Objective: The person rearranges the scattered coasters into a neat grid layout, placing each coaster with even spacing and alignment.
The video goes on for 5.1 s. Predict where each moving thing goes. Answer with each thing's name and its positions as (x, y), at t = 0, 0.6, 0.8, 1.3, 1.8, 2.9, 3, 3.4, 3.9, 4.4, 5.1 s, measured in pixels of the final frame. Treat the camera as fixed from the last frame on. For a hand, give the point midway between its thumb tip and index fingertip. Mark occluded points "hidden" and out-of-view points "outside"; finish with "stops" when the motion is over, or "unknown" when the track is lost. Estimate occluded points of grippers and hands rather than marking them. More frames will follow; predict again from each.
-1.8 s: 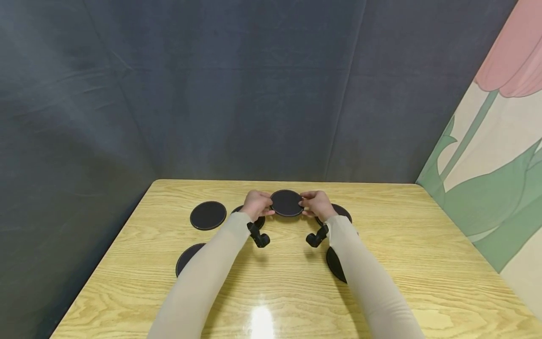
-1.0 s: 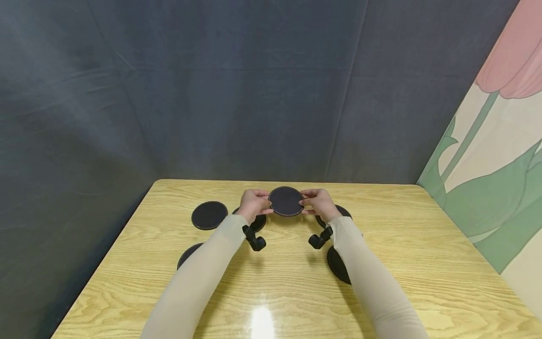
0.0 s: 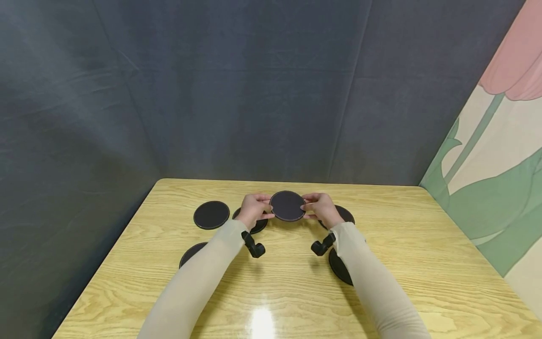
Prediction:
round black coaster: (287, 206) (286, 211) (287, 212) (285, 215) stops
left hand: (278, 202) (277, 207) (277, 209) (277, 212) (277, 213) stops
right hand: (308, 201) (306, 207) (306, 208) (305, 211) (305, 211) stops

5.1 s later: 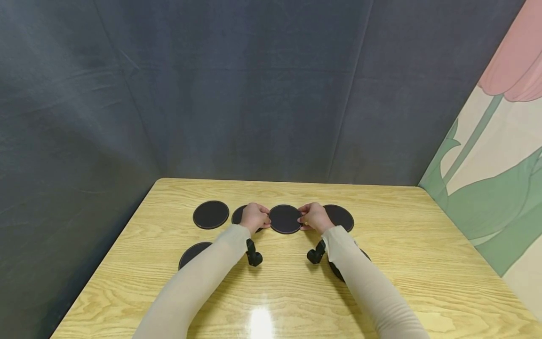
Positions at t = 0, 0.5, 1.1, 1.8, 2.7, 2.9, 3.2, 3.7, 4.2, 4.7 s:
left hand: (276, 216) (276, 217) (279, 213) (303, 202) (324, 214) (327, 217) (326, 217) (328, 218) (328, 216) (325, 214)
right hand: (304, 216) (304, 215) (311, 208) (331, 203) (355, 206) (357, 208) (357, 210) (354, 212) stops

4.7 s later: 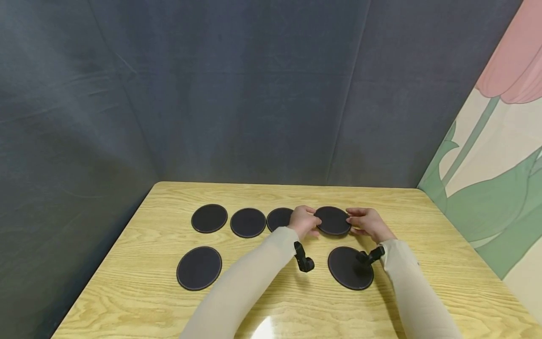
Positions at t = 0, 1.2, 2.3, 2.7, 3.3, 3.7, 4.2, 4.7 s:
round black coaster: (332, 220) (322, 214) (323, 215) (323, 218) (322, 221) stops
left hand: (325, 216) (313, 209) (313, 211) (313, 214) (313, 218) stops
right hand: (352, 215) (344, 210) (345, 211) (343, 213) (343, 216) stops

